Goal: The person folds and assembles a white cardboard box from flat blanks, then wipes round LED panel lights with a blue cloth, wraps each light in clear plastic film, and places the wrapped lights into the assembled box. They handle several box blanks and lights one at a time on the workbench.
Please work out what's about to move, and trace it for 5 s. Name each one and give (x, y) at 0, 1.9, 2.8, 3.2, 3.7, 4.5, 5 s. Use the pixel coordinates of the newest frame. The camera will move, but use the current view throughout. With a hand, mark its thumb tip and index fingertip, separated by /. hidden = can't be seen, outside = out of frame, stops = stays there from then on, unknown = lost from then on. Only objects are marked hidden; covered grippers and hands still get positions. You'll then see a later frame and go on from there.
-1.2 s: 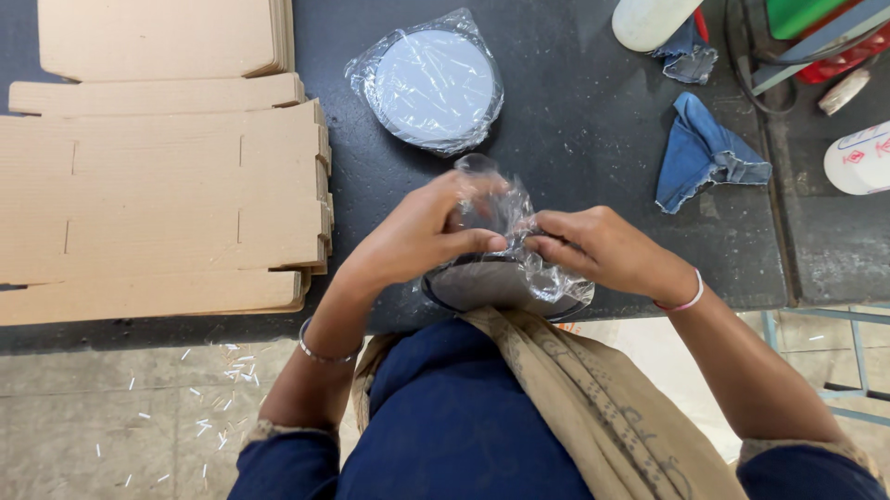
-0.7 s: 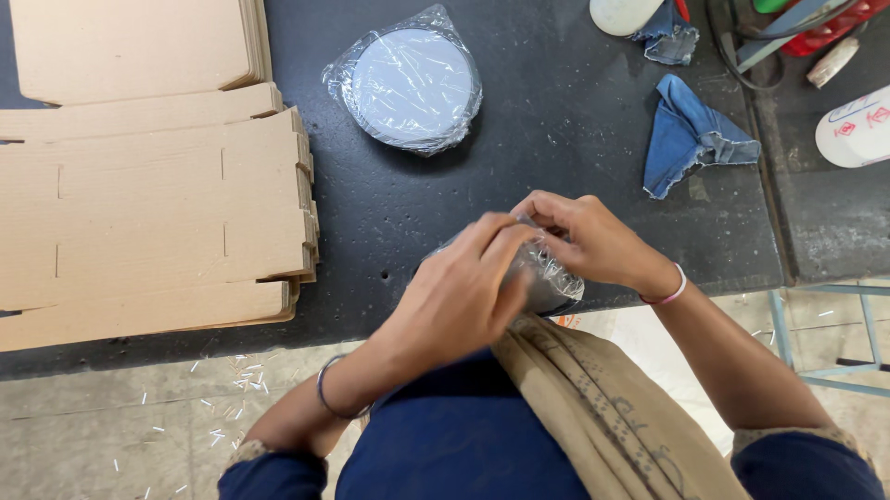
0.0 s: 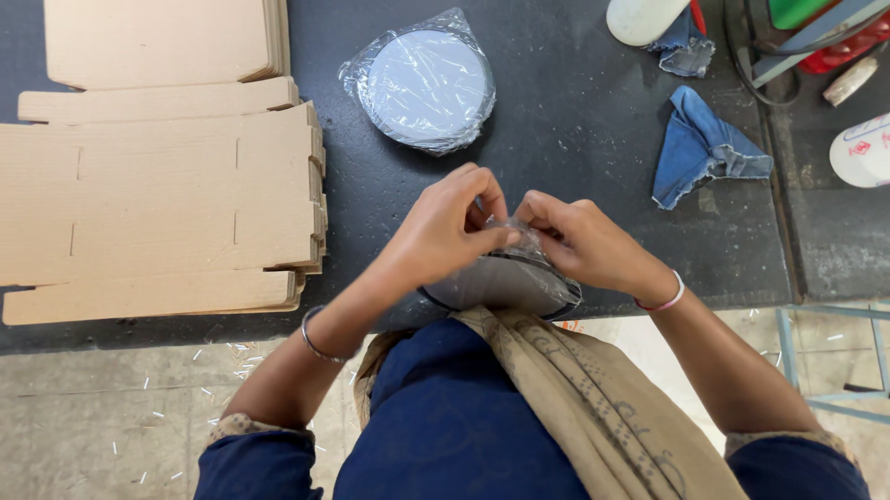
round LED panel light in clear plastic film: (501, 278) (518, 169) stops
white and brown cardboard box blank: (156, 186) (172, 174) (95, 198) outside (104, 145) (150, 177) (185, 177)
left hand: (518, 236)/(495, 218) (50, 244)/(8, 235) outside outside (67, 204)/(72, 187) (143, 264)/(119, 215) (194, 253)/(192, 215)

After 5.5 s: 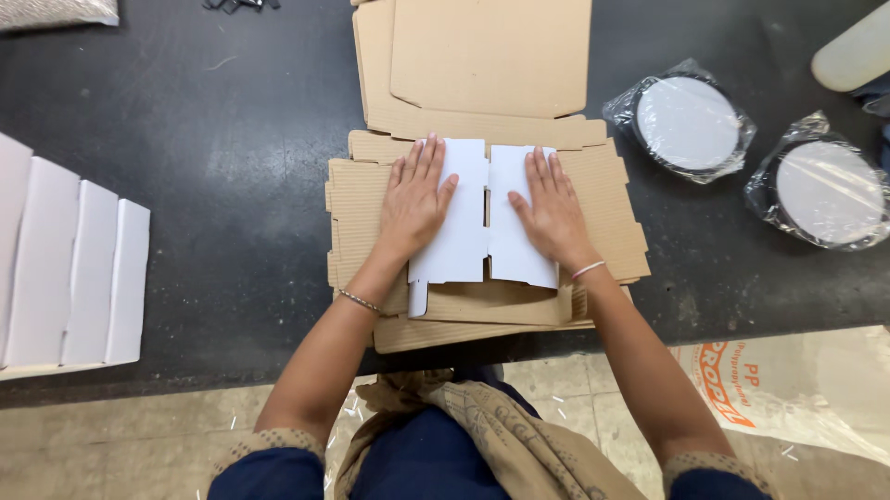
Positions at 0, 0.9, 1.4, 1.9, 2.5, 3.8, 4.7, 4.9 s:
left hand: (454, 179)/(438, 141) (451, 167)/(432, 125) (430, 318)/(385, 230) (402, 259)/(397, 244) (458, 294)/(443, 241) (461, 183)/(424, 147) (444, 168)/(457, 139) (459, 171)/(462, 150)
right hand: (515, 190)/(536, 151) (535, 185)/(530, 153) (547, 266)/(578, 190) (626, 249)/(614, 238) (629, 256)/(578, 224) (536, 174)/(566, 147) (523, 176)/(531, 145) (517, 172)/(523, 149)

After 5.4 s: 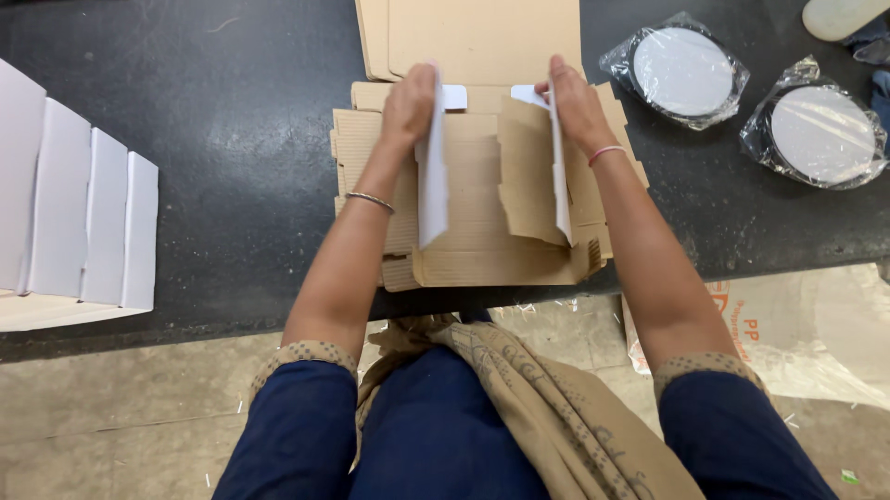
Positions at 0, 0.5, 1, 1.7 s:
left hand: (444, 51)/(442, 70) (339, 135)/(356, 139) (459, 306)/(456, 268) (434, 278)/(448, 237)
right hand: (552, 52)/(537, 87) (668, 130)/(626, 139) (519, 318)/(525, 285) (529, 281)/(502, 254)

